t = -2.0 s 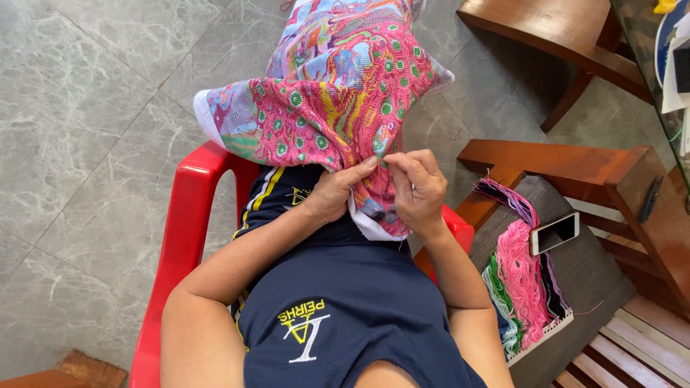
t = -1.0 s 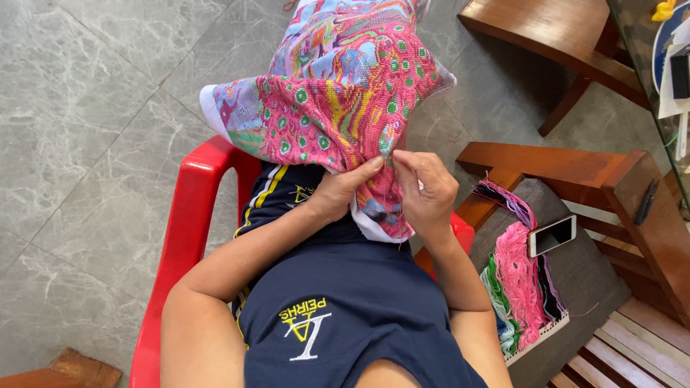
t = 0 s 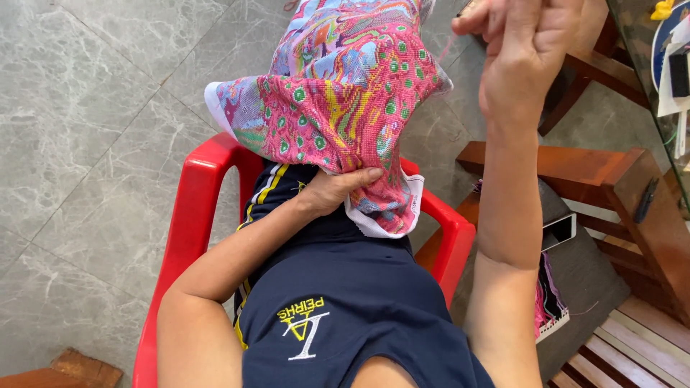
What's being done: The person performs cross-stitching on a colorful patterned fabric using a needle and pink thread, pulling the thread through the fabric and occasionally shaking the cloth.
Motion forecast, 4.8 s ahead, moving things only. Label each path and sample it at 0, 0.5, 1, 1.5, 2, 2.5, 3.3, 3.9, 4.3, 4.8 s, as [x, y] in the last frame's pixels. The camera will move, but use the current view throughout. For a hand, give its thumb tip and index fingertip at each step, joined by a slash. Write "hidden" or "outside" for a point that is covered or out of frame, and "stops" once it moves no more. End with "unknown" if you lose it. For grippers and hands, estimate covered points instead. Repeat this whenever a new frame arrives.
needle with pink thread: [450, 39] [385, 155] [385, 155] [384, 156] [381, 157] [397, 145] [400, 175] [388, 162] stops
right hand: outside [392, 155]/[386, 153] [396, 153]/[387, 156] [395, 154]/[388, 156] [385, 154]/[378, 152] [374, 170]/[374, 163] [410, 187]/[401, 187] [399, 161]/[391, 159] [402, 159]/[393, 162] [397, 155]/[390, 157]

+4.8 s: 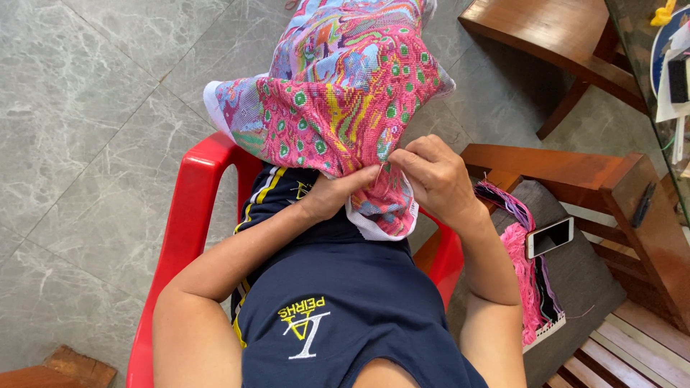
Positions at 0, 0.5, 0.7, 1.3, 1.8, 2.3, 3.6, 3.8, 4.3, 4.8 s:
needle with pink thread: [387, 161] [385, 160] [383, 161] [381, 159] [426, 141] [390, 161] [383, 162] [380, 161] [378, 170] [363, 236]
left hand: [381, 172]/[379, 148] [378, 165]/[377, 145] [377, 164]/[376, 146] [385, 170]/[384, 154] [382, 171]/[381, 151] [374, 168]/[373, 148] [377, 163]/[377, 143] [377, 162]/[377, 143] [381, 183]/[380, 167] [384, 179]/[384, 159]
right hand: [398, 157]/[391, 160] [393, 154]/[383, 154] [392, 155]/[382, 154] [381, 165]/[379, 158] [505, 139]/[511, 138] [399, 164]/[390, 161] [389, 158]/[385, 158] [384, 158]/[385, 155] [372, 179]/[370, 173] [384, 253]/[367, 256]

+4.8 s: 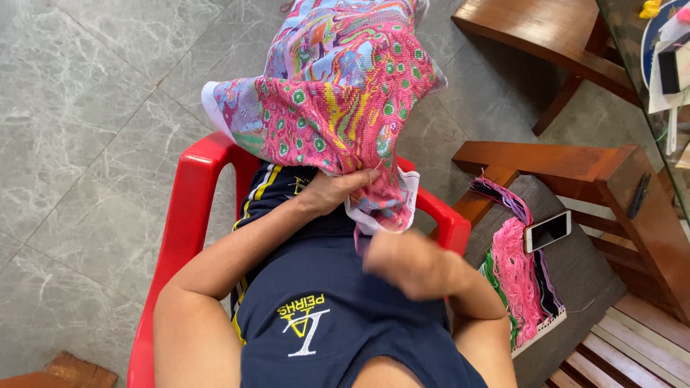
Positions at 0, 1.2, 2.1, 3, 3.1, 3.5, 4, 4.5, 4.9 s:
needle with pink thread: [359, 232] [383, 162] [381, 157] [381, 155] [382, 157] [369, 163] [353, 224] [445, 122] [385, 158]
left hand: [379, 176]/[379, 156] [381, 177]/[377, 150] [369, 159]/[368, 140] [374, 158]/[373, 137] [379, 164]/[377, 142] [378, 170]/[375, 153] [379, 177]/[380, 163] [380, 173]/[380, 149] [373, 161]/[375, 142]
right hand: [381, 247]/[364, 251] [397, 165]/[389, 161] [384, 152]/[382, 152] [387, 153]/[382, 151] [389, 154]/[383, 152] [358, 182]/[361, 170] [355, 305]/[337, 301] [490, 106]/[487, 104] [398, 161]/[388, 157]

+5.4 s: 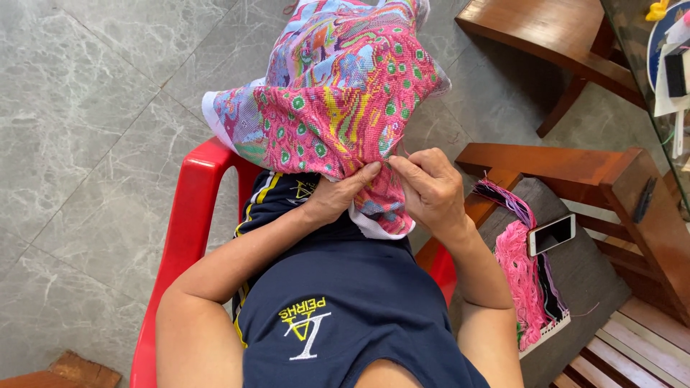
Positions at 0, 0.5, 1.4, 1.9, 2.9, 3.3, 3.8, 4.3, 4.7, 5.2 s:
needle with pink thread: [387, 161] [385, 161] [382, 164] [364, 218] [386, 166] [389, 165] [386, 163] [384, 161] [383, 162] [382, 156]
left hand: [379, 163]/[378, 140] [378, 163]/[376, 141] [387, 176]/[385, 154] [383, 176]/[382, 159] [388, 177]/[385, 154] [379, 188]/[376, 167] [372, 173]/[373, 157] [371, 162]/[374, 142] [376, 162]/[377, 141] [382, 179]/[380, 167]
right hand: [399, 163]/[392, 162] [401, 162]/[391, 161] [390, 162]/[386, 157] [363, 285]/[353, 276] [399, 168]/[393, 165] [403, 168]/[397, 166] [395, 159]/[391, 161] [389, 157]/[382, 156] [389, 160]/[384, 159] [388, 165]/[381, 157]

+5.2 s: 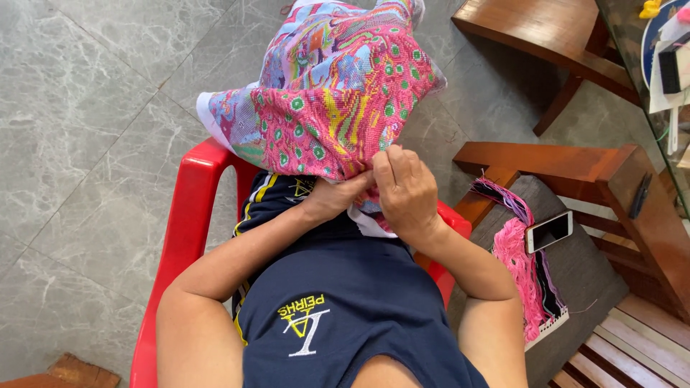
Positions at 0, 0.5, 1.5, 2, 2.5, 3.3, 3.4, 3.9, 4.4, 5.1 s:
needle with pink thread: [379, 154] [366, 200] [360, 254] [470, 223] [440, 235] [439, 146] [438, 139] [383, 155] stops
left hand: [380, 177]/[378, 165] [383, 174]/[380, 163] [380, 163]/[375, 147] [374, 174]/[373, 159] [372, 177]/[373, 151] [363, 196]/[357, 190] [359, 192]/[360, 170] [366, 169]/[364, 145] stops
right hand: [385, 163]/[379, 155] [344, 245]/[343, 242] [344, 331]/[345, 322] [512, 238]/[498, 236] [471, 249]/[464, 250] [498, 150]/[498, 152] [461, 151]/[456, 155] [382, 165]/[379, 162] stops

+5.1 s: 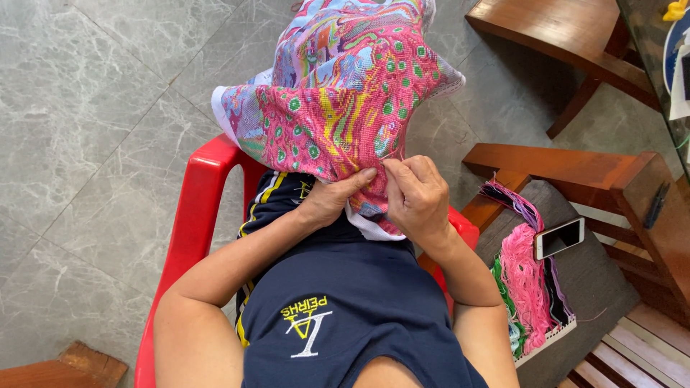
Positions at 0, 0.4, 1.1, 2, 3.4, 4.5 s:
colorful patterned cross-stitch fabric: [346, 105] [346, 106] [349, 97] [392, 104] [370, 64] [381, 118]
needle with pink thread: [389, 156] [389, 156] [376, 144] hidden hidden [594, 180]
left hand: [374, 170]/[373, 147] [375, 172]/[372, 150] [330, 176]/[349, 158] [438, 144]/[438, 146] [420, 58]/[427, 59] [458, 108]/[458, 112]
right hand: [391, 167]/[387, 165] [390, 168]/[386, 164] [369, 212]/[380, 190] [589, 15]/[599, 4] [525, 260]/[515, 257] outside/[684, 221]

